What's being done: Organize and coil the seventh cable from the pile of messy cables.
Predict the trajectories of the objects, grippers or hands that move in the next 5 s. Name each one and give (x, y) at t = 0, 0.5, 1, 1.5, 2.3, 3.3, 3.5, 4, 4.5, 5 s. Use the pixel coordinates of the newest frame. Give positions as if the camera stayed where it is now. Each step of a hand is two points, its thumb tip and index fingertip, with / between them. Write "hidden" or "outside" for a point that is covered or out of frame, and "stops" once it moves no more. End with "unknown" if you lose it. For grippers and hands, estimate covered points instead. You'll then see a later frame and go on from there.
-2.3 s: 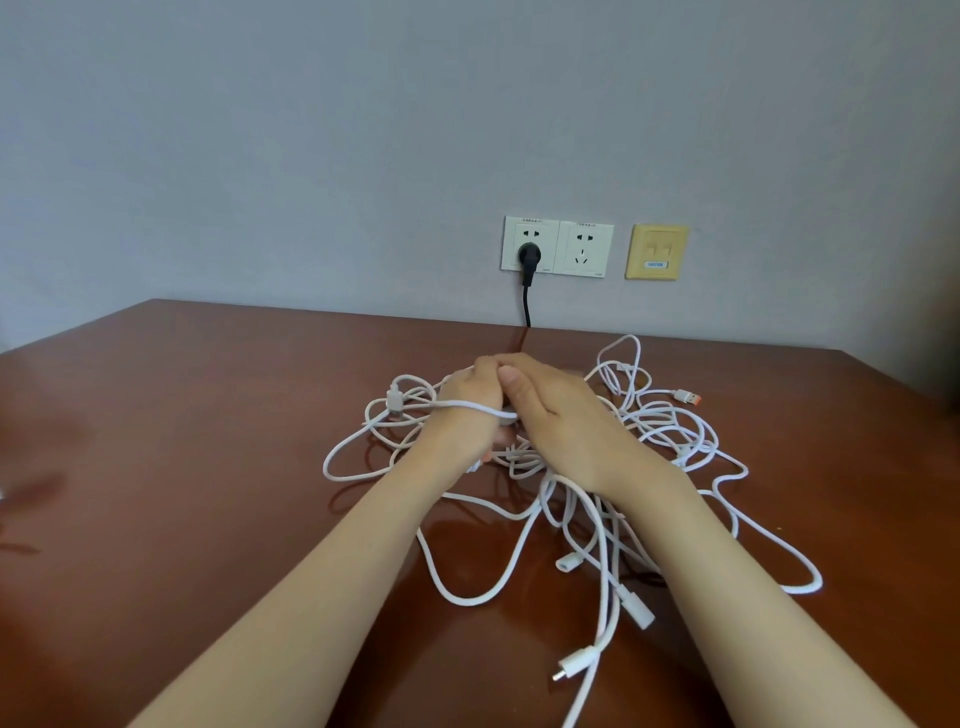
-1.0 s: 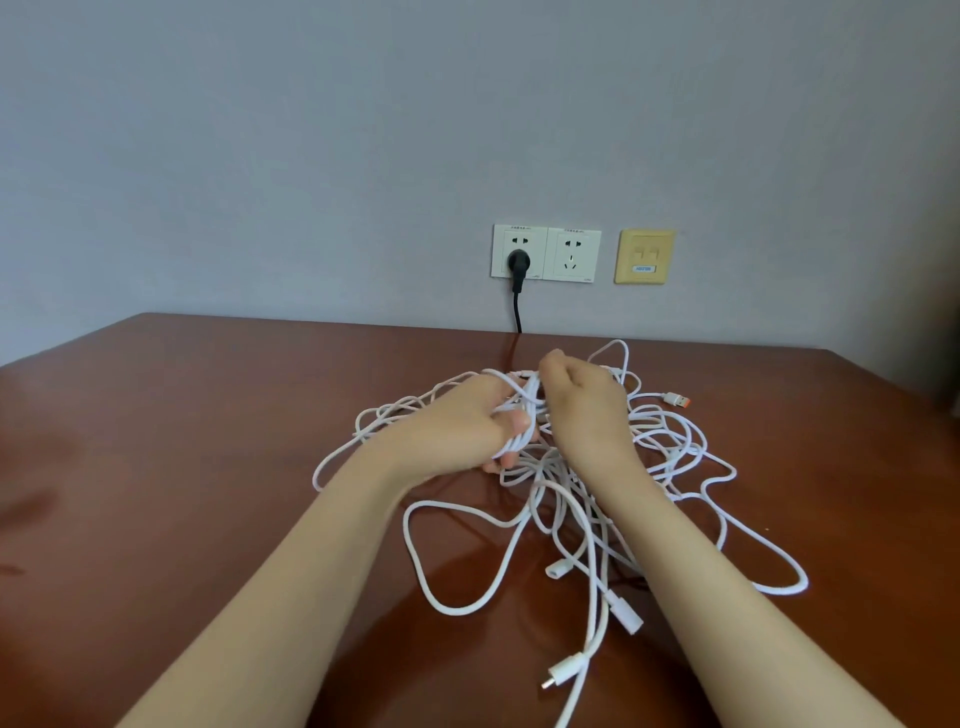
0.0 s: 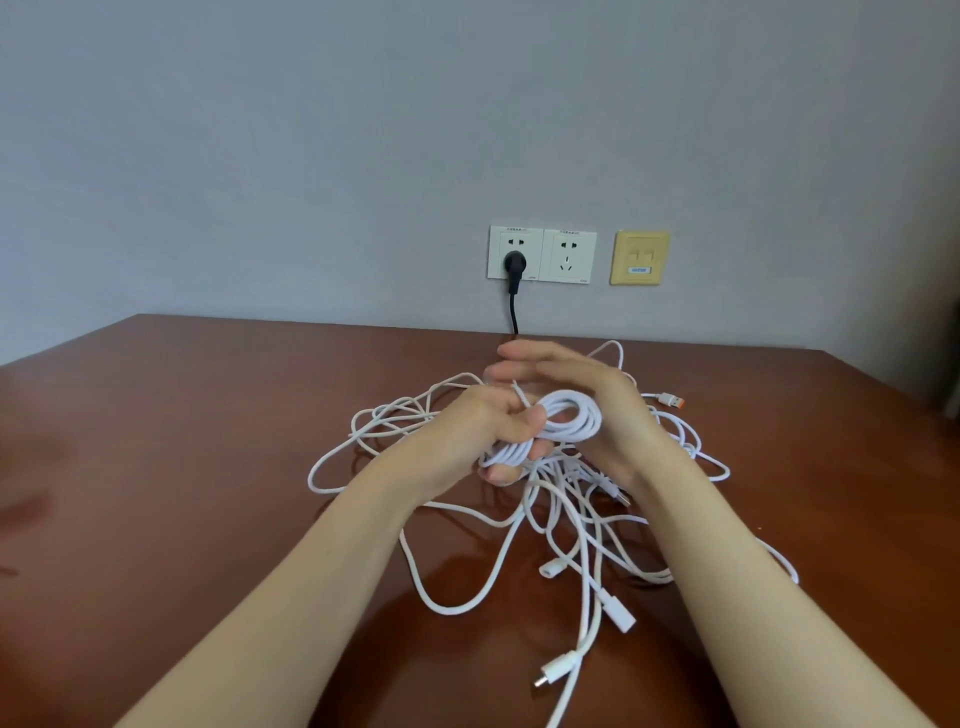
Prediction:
white coiled cable: (543, 425) (496, 377) (479, 364) (473, 370) (503, 424) (479, 370) (485, 373) (502, 395) (485, 380) (484, 378)
left hand: (555, 415)/(564, 429) (491, 373)/(498, 352) (475, 355)/(482, 352) (464, 357)/(462, 359) (504, 409)/(520, 406) (467, 362)/(483, 339) (478, 367)/(484, 353) (501, 393)/(507, 378) (489, 382)/(495, 362) (485, 398)/(505, 361)
right hand: (535, 372)/(498, 358) (527, 349)/(507, 356) (467, 397)/(469, 432) (464, 402)/(473, 411) (501, 389)/(506, 392) (483, 387)/(471, 383) (492, 376)/(500, 356) (522, 357)/(517, 333) (500, 369)/(502, 364) (506, 448)/(505, 415)

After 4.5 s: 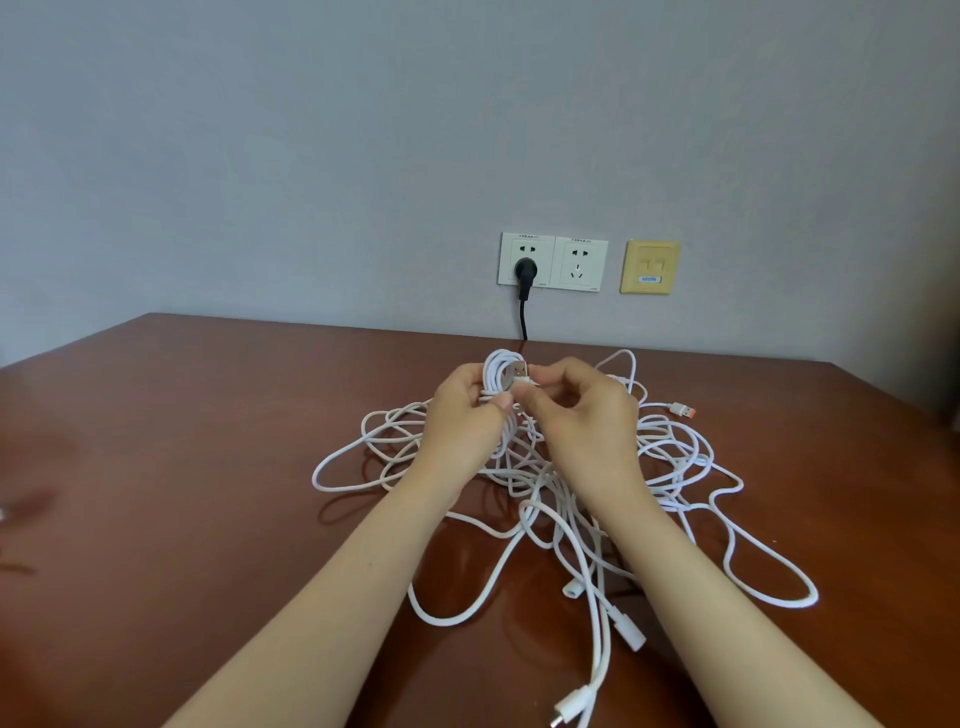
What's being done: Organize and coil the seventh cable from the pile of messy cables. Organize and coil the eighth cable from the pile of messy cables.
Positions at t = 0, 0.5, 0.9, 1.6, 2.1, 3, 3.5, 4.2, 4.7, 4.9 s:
white coiled cable: (502, 387) (502, 386) (530, 395) (519, 408) (535, 390) (321, 309) (21, 395) outside outside outside
left hand: (506, 389)/(513, 369) (502, 405)/(524, 369) (523, 402)/(542, 368) (512, 403)/(526, 363) (530, 386)/(544, 350) (316, 319)/(313, 266) (9, 404)/(25, 344) outside outside outside/(34, 433)
right hand: (519, 377)/(521, 372) (521, 455)/(522, 423) (535, 399)/(549, 399) (522, 377)/(507, 403) (529, 366)/(529, 384) (329, 336)/(351, 307) (55, 405)/(65, 388) outside (43, 456)/(45, 459) (133, 427)/(133, 439)

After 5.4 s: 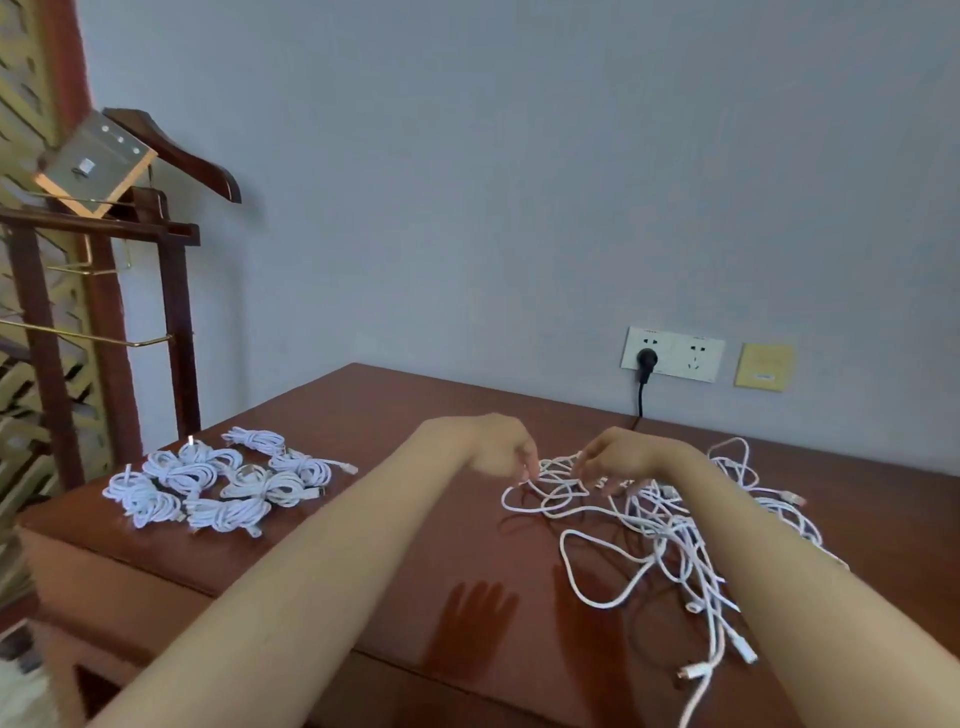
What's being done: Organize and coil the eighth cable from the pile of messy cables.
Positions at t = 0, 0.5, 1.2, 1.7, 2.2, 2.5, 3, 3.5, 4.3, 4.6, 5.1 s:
thick white charging cable: (706, 593) (706, 593) (649, 566) (625, 531) (656, 500) (680, 492) (680, 492) (679, 493) (630, 476) (626, 481) (618, 434)
left hand: (513, 469)/(534, 479) (704, 632)/(676, 635) (690, 542)/(684, 545) (648, 444)/(653, 451) (674, 462)/(655, 481) (682, 536)/(672, 563) (696, 516)/(688, 544) (712, 544)/(740, 545) (661, 438)/(671, 467) (669, 465)/(672, 490) (638, 389)/(663, 408)
right hand: (583, 473)/(572, 480) (694, 551)/(685, 554) (740, 517)/(712, 521) (650, 574)/(652, 588) (691, 428)/(677, 431) (748, 440)/(731, 427) (744, 451)/(729, 432) (747, 437)/(745, 417) (664, 458)/(641, 454) (654, 472)/(655, 491) (675, 447)/(662, 457)

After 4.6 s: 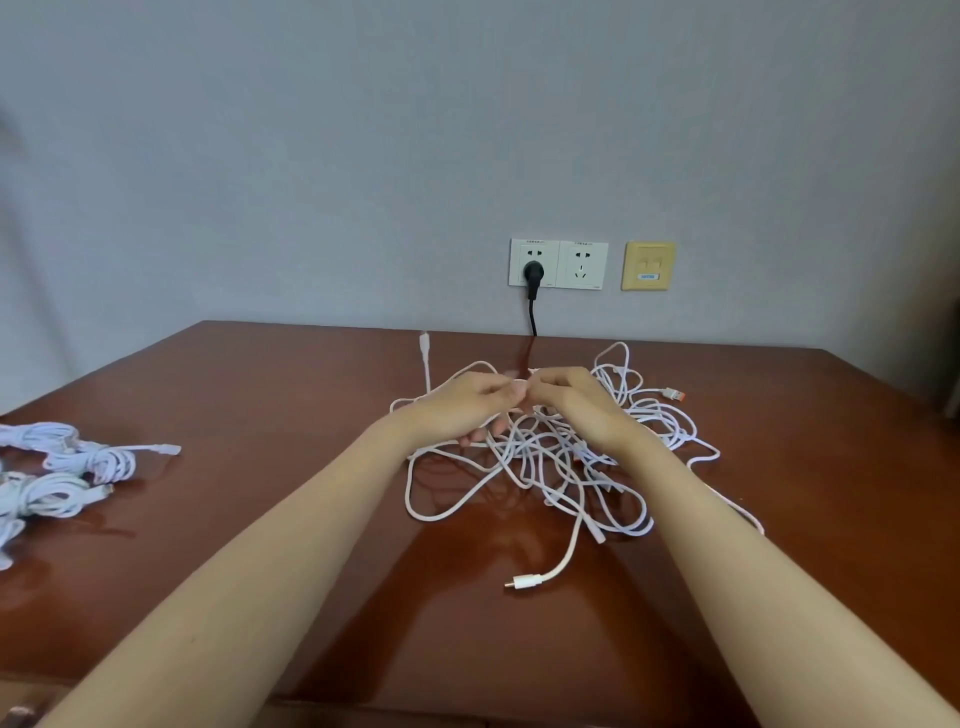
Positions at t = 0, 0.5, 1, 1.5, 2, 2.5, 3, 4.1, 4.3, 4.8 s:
thick white charging cable: (507, 405) (495, 357) (480, 388) (473, 412) (512, 415) (508, 401) (506, 387) (487, 395) (475, 387) (432, 375)
left hand: (532, 383)/(537, 409) (490, 300)/(513, 318) (458, 334)/(486, 327) (455, 344)/(484, 356) (556, 393)/(548, 420) (519, 374)/(528, 402) (509, 364)/(524, 382) (492, 356)/(505, 367) (481, 350)/(490, 351) (434, 338)/(427, 336)
right hand: (519, 393)/(521, 414) (543, 361)/(530, 374) (502, 407)/(504, 425) (507, 397)/(508, 413) (542, 384)/(537, 376) (566, 369)/(558, 383) (530, 372)/(531, 388) (511, 384)/(513, 408) (517, 383)/(532, 423) (512, 386)/(524, 413)

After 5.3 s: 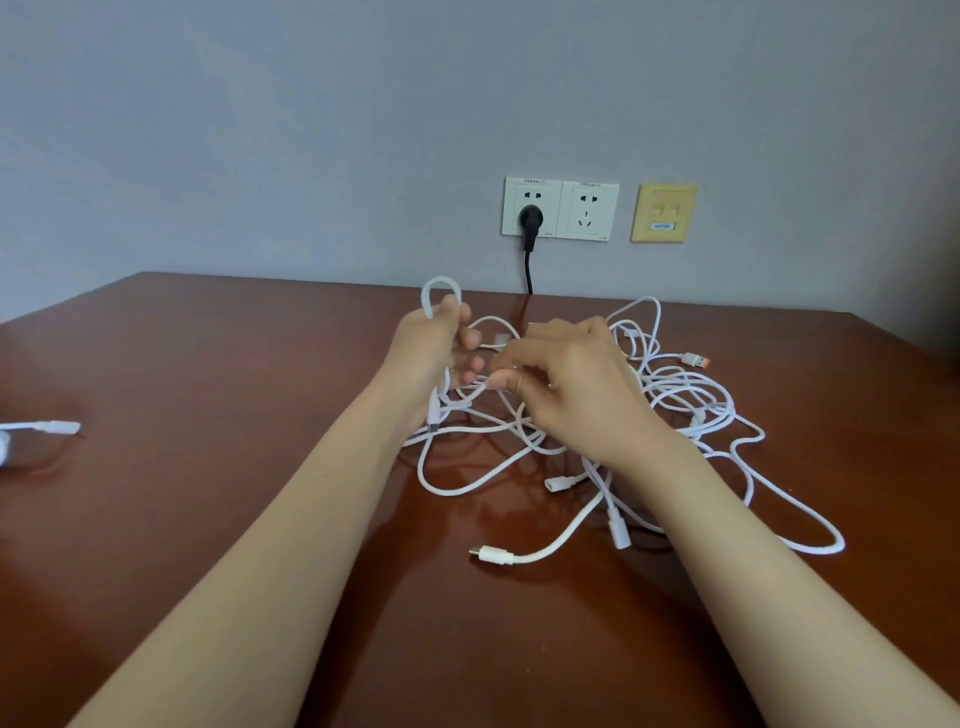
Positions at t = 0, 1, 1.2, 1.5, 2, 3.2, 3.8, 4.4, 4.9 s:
thick white charging cable: (444, 345) (509, 371) (488, 338) (456, 324) (486, 338) (417, 338) (428, 353) (497, 393) (503, 387)
left hand: (453, 295)/(472, 316) (544, 370)/(528, 398) (503, 317)/(501, 356) (465, 293)/(475, 333) (515, 304)/(525, 344) (401, 269)/(415, 284) (430, 287)/(449, 315) (502, 295)/(554, 371) (565, 385)/(530, 414)
right hand: (486, 372)/(493, 379) (531, 351)/(534, 350) (531, 341)/(534, 360) (537, 331)/(536, 367) (520, 339)/(515, 369) (482, 357)/(546, 401) (506, 349)/(516, 377) (506, 353)/(514, 340) (525, 371)/(541, 369)

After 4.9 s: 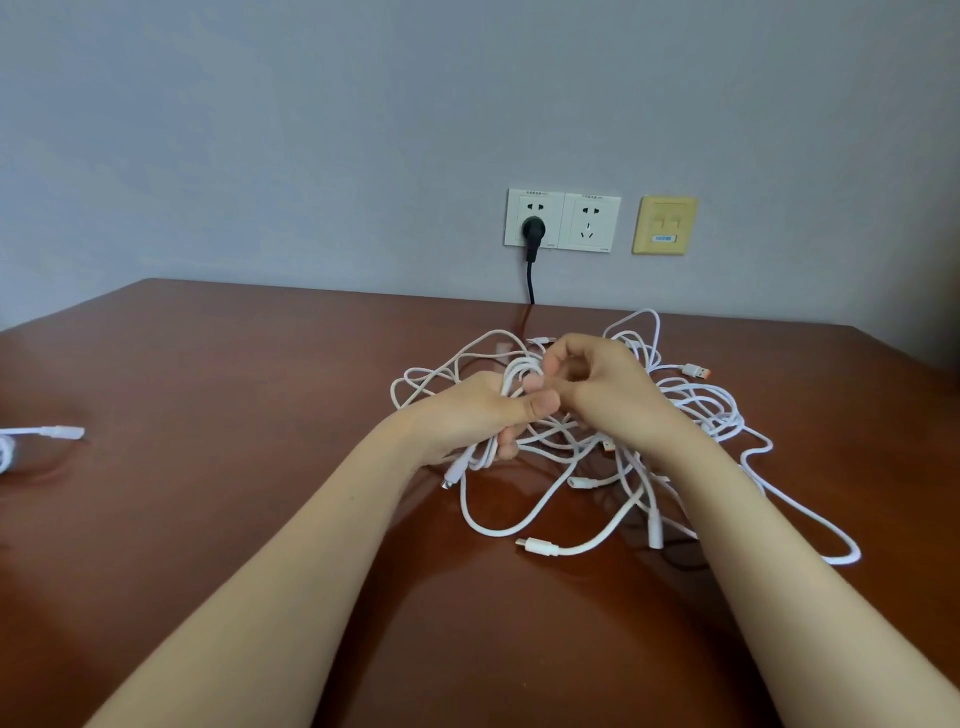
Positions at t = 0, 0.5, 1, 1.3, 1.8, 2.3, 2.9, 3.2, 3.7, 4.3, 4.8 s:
thick white charging cable: (504, 398) (483, 352) (456, 343) (485, 351) (509, 347) (439, 336) (467, 351) (423, 355) (415, 357) (499, 405) (510, 401)
left hand: (565, 396)/(531, 425) (517, 331)/(502, 374) (481, 306)/(470, 357) (514, 328)/(519, 367) (528, 331)/(531, 346) (448, 309)/(464, 343) (490, 321)/(505, 346) (422, 297)/(442, 315) (426, 307)/(436, 319) (519, 308)/(543, 398) (552, 393)/(545, 418)
right hand: (526, 382)/(541, 381) (519, 353)/(529, 396) (521, 363)/(518, 386) (530, 354)/(529, 375) (519, 370)/(512, 380) (481, 385)/(490, 386) (483, 388)/(476, 384) (467, 395)/(502, 419) (514, 359)/(512, 377) (512, 357)/(546, 355) (543, 338)/(558, 376)

